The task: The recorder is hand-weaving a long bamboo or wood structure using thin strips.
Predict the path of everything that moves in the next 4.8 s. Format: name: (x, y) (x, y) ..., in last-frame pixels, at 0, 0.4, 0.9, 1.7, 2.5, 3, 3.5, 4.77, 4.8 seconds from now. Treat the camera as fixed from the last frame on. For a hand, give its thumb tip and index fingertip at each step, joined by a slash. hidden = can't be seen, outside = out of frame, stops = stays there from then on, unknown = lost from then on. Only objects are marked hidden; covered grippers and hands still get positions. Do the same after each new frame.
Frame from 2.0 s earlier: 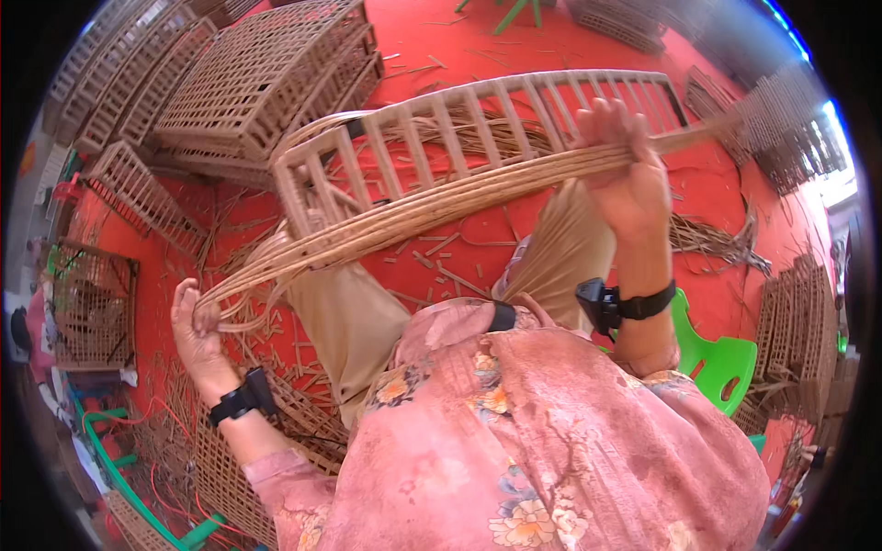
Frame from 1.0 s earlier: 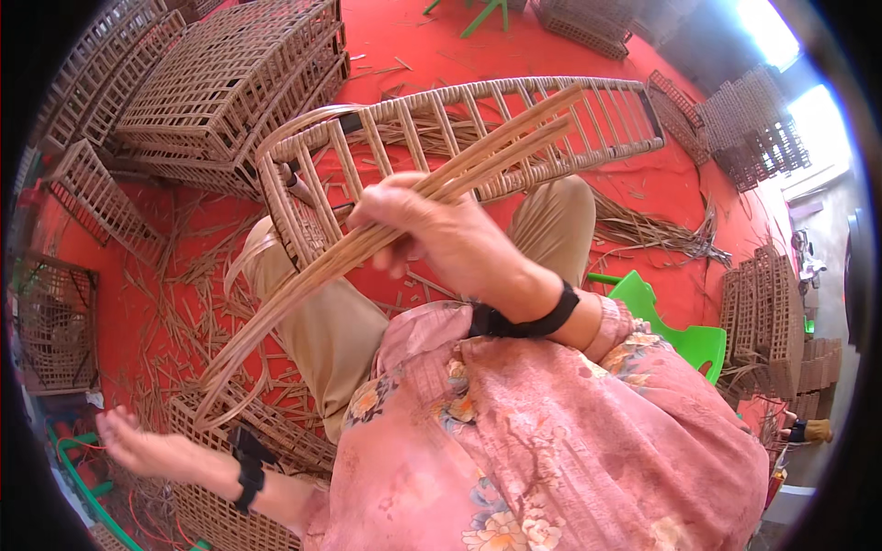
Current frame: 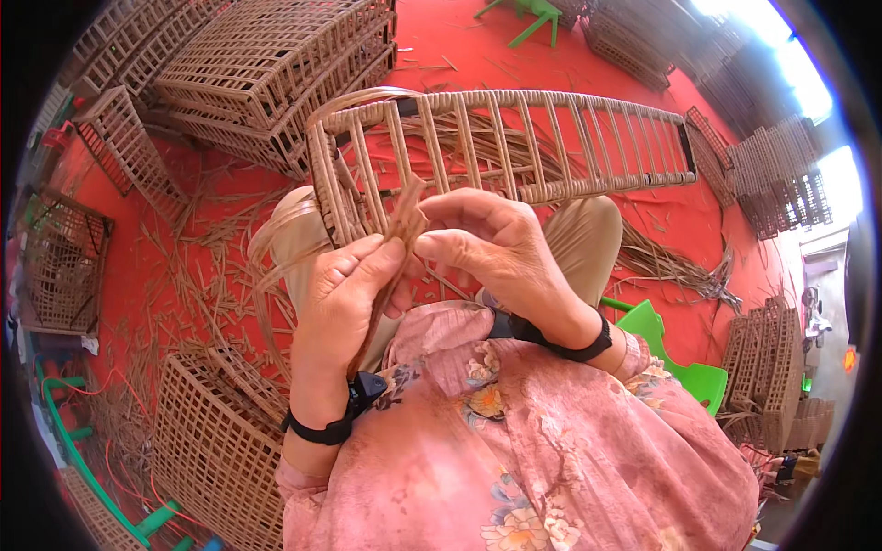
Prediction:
long woven rattan basket frame: (503, 149) (503, 149) (503, 149) (503, 149) (526, 152) (526, 154) (521, 157) (512, 147) (512, 147)
bundle of thin weaving strips: (402, 227) (412, 263) (406, 262) (380, 285) (328, 208) (330, 204) (325, 205) (328, 183) (328, 183)
left hand: (394, 242)/(416, 269) (404, 268)/(438, 282) (396, 278)/(420, 272) (368, 303)/(362, 292) (312, 246)/(308, 219) (312, 243)/(310, 213) (301, 233)/(303, 210) (308, 192)/(310, 179) (310, 192)/(313, 180)
right hand: (426, 234)/(421, 223) (423, 257)/(421, 239) (419, 254)/(420, 236) (400, 264)/(389, 251) (359, 191)/(378, 178) (354, 196)/(371, 191) (352, 192)/(372, 190) (346, 171)/(359, 176) (349, 166)/(358, 174)

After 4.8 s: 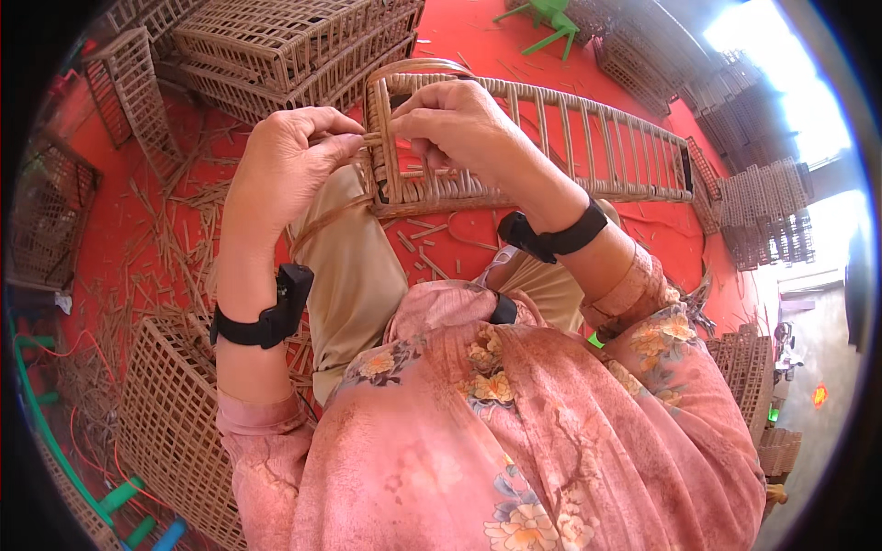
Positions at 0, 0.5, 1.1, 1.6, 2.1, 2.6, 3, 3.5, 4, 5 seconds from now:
bundle of thin weaving strips: (372, 139) (386, 134) (422, 129) (478, 122) (421, 141) (442, 147) (532, 144) (477, 154) (567, 146) (616, 162)
left hand: (355, 143)/(357, 134) (372, 140)/(365, 140) (380, 108)/(369, 110) (462, 122)/(462, 116) (403, 138)/(404, 120) (430, 142)/(427, 132) (516, 143)/(515, 128) (479, 163)/(477, 134) (555, 154)/(553, 133) (607, 163)/(599, 141)
right hand: (398, 126)/(402, 137) (412, 127)/(416, 152) (459, 121)/(458, 137) (494, 115)/(489, 127) (469, 127)/(473, 138) (460, 143)/(467, 148) (558, 136)/(543, 148) (496, 174)/(502, 169) (592, 149)/(582, 154) (643, 164)/(646, 136)

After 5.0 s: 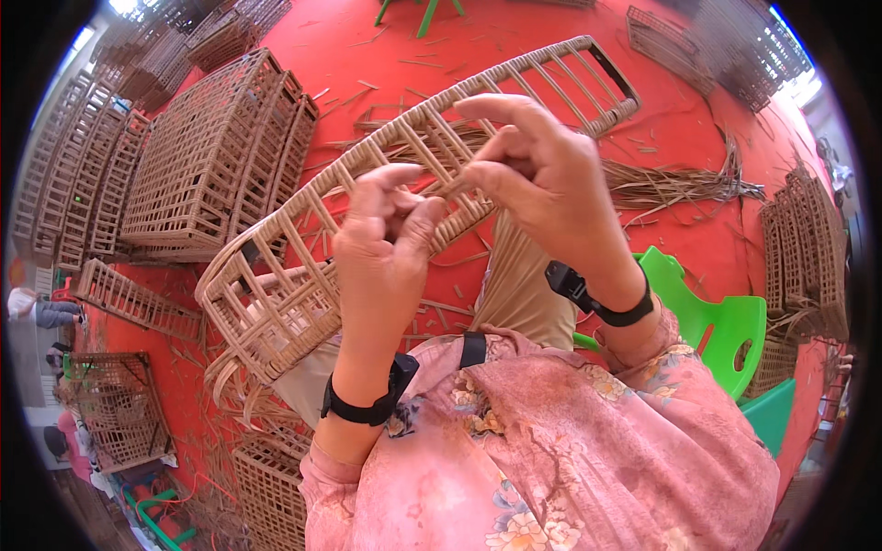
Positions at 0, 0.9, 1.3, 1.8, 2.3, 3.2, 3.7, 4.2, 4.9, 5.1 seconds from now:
long woven rattan basket frame: (407, 186) (407, 186) (407, 186) (407, 186) (407, 186) (434, 167) (425, 165) (333, 187) (321, 210) (321, 210)
bundle of thin weaving strips: (444, 190) (447, 182) (518, 133) (481, 156) (559, 109) (515, 133) (461, 161) (333, 181) (464, 146) (435, 151)
left hand: (436, 199)/(415, 175) (433, 195)/(420, 170) (507, 150)/(490, 119) (468, 160)/(458, 139) (540, 121)/(532, 101) (517, 146)/(503, 92) (382, 262)/(409, 221) (239, 284)/(243, 254) (444, 158)/(450, 139) (422, 161)/(406, 145)
right hand: (481, 165)/(466, 117) (471, 175)/(445, 131) (544, 117)/(528, 72) (497, 140)/(470, 107) (579, 93)/(568, 53) (529, 111)/(515, 94) (521, 104)/(513, 87) (376, 152)/(368, 138) (487, 129)/(474, 92) (478, 132)/(469, 109)

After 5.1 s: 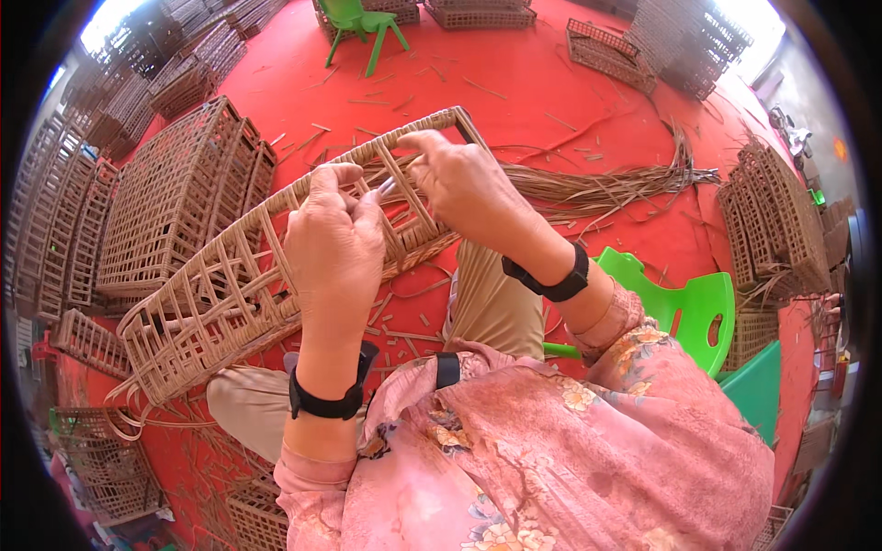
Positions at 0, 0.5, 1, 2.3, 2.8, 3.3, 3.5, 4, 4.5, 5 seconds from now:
long woven rattan basket frame: (283, 255) (283, 255) (283, 255) (283, 255) (289, 261) (282, 271) (284, 266) (309, 251) (297, 259) (299, 259)
bundle of thin weaving strips: (383, 189) (408, 198) (466, 147) (473, 154) (330, 250) (299, 273) (297, 269) (275, 289) stops
left hand: (372, 199)/(357, 186) (400, 198)/(390, 191) (458, 160)/(459, 163) (459, 156)/(454, 151) (479, 163)/(475, 148) (502, 161)/(489, 141) (504, 160)/(493, 143) (131, 416)/(115, 437) (131, 418)/(150, 421) (151, 429)/(163, 430)
right hand: (420, 166)/(412, 146) (425, 183)/(406, 165) (483, 124)/(493, 86) (488, 154)/(490, 109) (504, 138)/(493, 131) (520, 135)/(521, 115) (527, 130)/(528, 112) (588, 116)/(581, 108) (576, 109)/(555, 110) (580, 107)/(563, 112)

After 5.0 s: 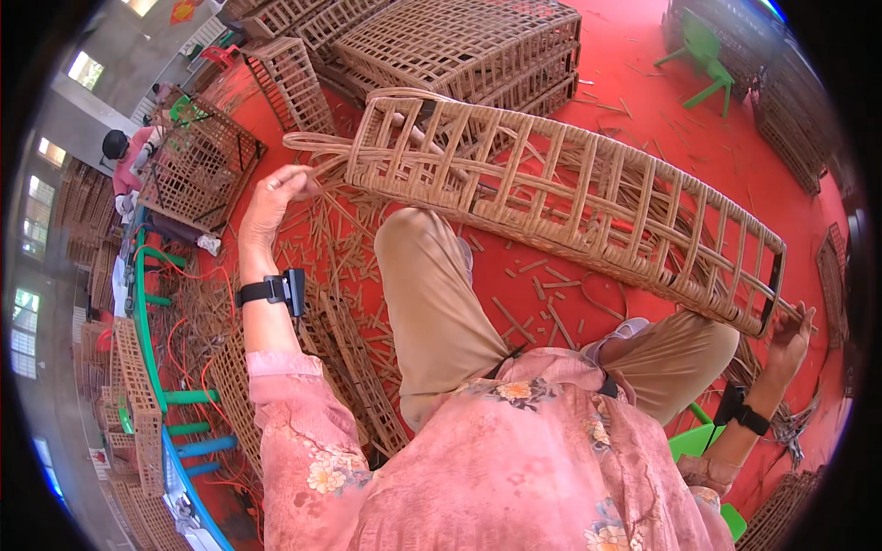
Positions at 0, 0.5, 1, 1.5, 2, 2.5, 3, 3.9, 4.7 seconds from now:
long woven rattan basket frame: (572, 193) (567, 194) (580, 193) (585, 192) (602, 194) (624, 204) (641, 207) (574, 189) (569, 189)
bundle of thin weaving strips: (565, 200) (560, 194) (576, 197) (578, 193) (608, 198) (665, 236) (712, 247) (582, 206) (578, 197)
left hand: (307, 177)/(315, 189) (330, 141)/(328, 139) (370, 80)/(366, 75) (496, 198)/(478, 167) (585, 207)/(577, 162) (667, 278)/(668, 234) (704, 270)/(708, 230) (730, 302)/(741, 278) (379, 198)/(374, 157)
right hand: (809, 313)/(799, 303) (808, 317)/(798, 307) (807, 323)/(797, 313) (807, 318)/(796, 309) (804, 321)/(791, 310) (816, 306)/(801, 296) (824, 300)/(807, 291) (788, 296)/(782, 282) (812, 323)/(806, 322)

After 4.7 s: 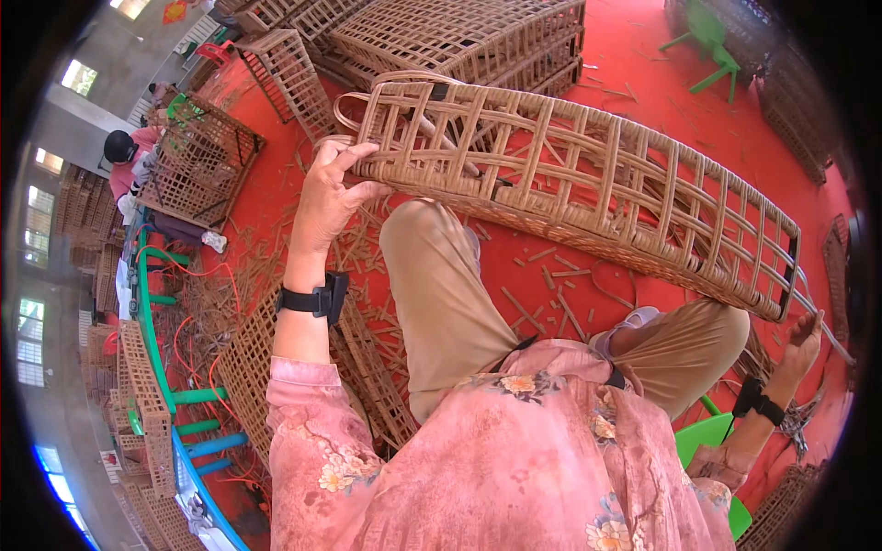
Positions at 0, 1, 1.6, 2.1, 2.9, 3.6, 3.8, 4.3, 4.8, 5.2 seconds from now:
long woven rattan basket frame: (579, 176) (561, 172) (566, 183) (575, 181) (606, 186) (626, 192) (627, 194) (645, 198) (659, 205) (670, 208)
bundle of thin weaving strips: (586, 183) (617, 186) (605, 193) (604, 187) (626, 203) (639, 223) (638, 225) (647, 231) (660, 237) (682, 241)
left hand: (384, 189)/(378, 146) (416, 205)/(421, 156) (415, 210)/(422, 179) (476, 216)/(490, 175) (530, 226)/(549, 186) (558, 243)/(580, 204) (567, 240)/(581, 209) (612, 262)/(639, 223) (609, 258)/(640, 240) (653, 275)/(693, 246)

